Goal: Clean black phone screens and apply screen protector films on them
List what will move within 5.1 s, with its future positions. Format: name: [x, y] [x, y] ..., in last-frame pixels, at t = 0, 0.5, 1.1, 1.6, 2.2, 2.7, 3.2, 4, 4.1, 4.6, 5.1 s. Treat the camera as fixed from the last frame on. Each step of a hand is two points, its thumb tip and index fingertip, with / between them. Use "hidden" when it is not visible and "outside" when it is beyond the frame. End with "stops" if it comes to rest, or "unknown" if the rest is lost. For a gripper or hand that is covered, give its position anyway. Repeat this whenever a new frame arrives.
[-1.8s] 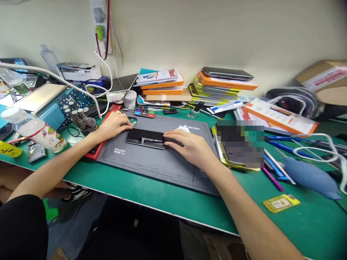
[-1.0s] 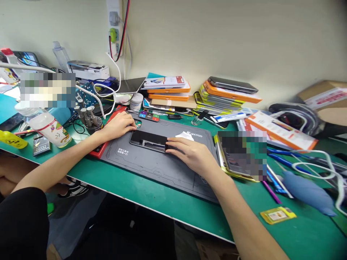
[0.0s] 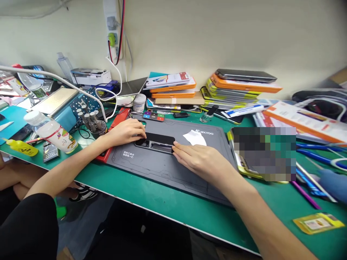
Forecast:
left hand: [143, 138]/[144, 139] [143, 149]/[143, 141] [143, 148]/[145, 141] [144, 149]/[145, 141] [143, 149]/[145, 141] [143, 149]/[143, 142] [144, 151]/[148, 139] [140, 152]/[150, 134] [140, 151]/[151, 132] [140, 151]/[151, 130] [140, 151]/[151, 127]

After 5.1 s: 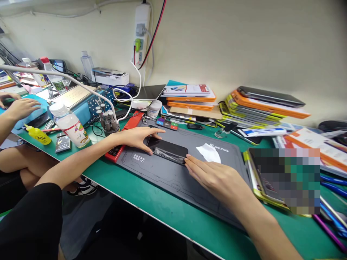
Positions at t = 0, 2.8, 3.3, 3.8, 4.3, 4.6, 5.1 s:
small white cleaning cloth: [209, 153] [209, 153] [204, 155] [200, 157] [195, 156] [194, 155] [190, 160]
left hand: [152, 155]/[167, 132] [151, 129]/[143, 140] [152, 129]/[142, 139] [151, 127]/[143, 138] [150, 126]/[140, 136] stops

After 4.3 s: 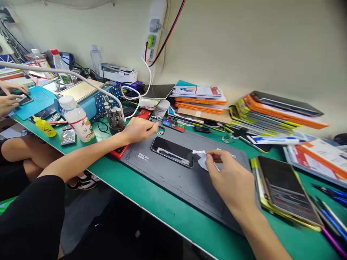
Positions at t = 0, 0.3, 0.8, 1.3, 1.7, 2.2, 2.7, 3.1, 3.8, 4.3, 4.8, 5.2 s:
small white cleaning cloth: [203, 159] [201, 157] [198, 162] [197, 161] [193, 161] [188, 158] [195, 161] [195, 163] [193, 166] [190, 165] [187, 164] [184, 164]
right hand: [210, 156]/[208, 155] [208, 155]/[206, 154] [205, 157]/[203, 156] [203, 157]/[201, 156] [199, 158]/[197, 158] [192, 158]/[191, 159] [202, 158]/[201, 159] [201, 159]/[200, 160] [200, 165]/[199, 164] [196, 165]/[192, 163] [194, 164]/[191, 162] [191, 163]/[188, 163]

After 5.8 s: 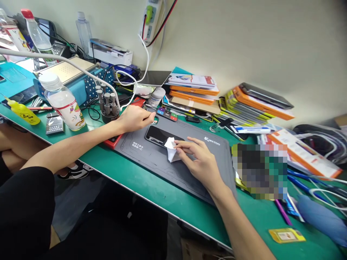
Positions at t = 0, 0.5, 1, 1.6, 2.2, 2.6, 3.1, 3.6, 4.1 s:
small white cleaning cloth: [171, 149] [159, 143] [162, 143] [177, 141] [184, 143] [183, 142] [169, 136] [164, 133] [168, 135]
right hand: [179, 150]/[175, 149] [166, 147]/[161, 147] [169, 146]/[162, 147] [183, 144]/[179, 145] [192, 143]/[190, 143] [191, 141]/[188, 142] [176, 137]/[172, 138] [169, 135]/[166, 136] [173, 136]/[170, 136]

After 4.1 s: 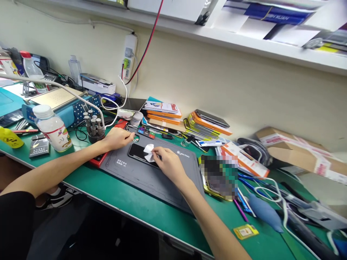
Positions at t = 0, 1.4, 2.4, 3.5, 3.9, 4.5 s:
small white cleaning cloth: [150, 152] [157, 157] [155, 156] [162, 153] [174, 153] hidden
left hand: [134, 134]/[126, 142] [132, 134]/[134, 131] [130, 133]/[134, 133] [136, 138]/[136, 138] [137, 136]/[134, 136] [138, 148]/[145, 146]
right hand: [154, 153]/[151, 153] [162, 160]/[159, 158] [155, 165]/[149, 160] [165, 158]/[161, 157] [183, 149]/[184, 154] [167, 160]/[162, 161]

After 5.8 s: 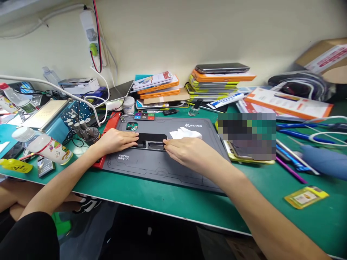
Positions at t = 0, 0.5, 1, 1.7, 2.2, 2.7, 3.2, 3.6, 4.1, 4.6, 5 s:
left hand: [136, 145]/[140, 140] [137, 149]/[139, 142] [136, 149]/[137, 140] [137, 150]/[139, 141] [137, 151]/[143, 129] [138, 151]/[143, 131] [136, 152]/[141, 130] [137, 150]/[141, 127] [131, 130]/[134, 122] [139, 113]/[145, 126] [139, 111]/[138, 122]
right hand: [168, 148]/[170, 153] [169, 149]/[168, 152] [168, 149]/[169, 153] [172, 147]/[164, 132] [170, 149]/[161, 134] [165, 151]/[161, 134] [164, 150]/[160, 133] [164, 147]/[161, 131] [159, 154]/[164, 121] [161, 156]/[156, 134] [163, 156]/[158, 134]

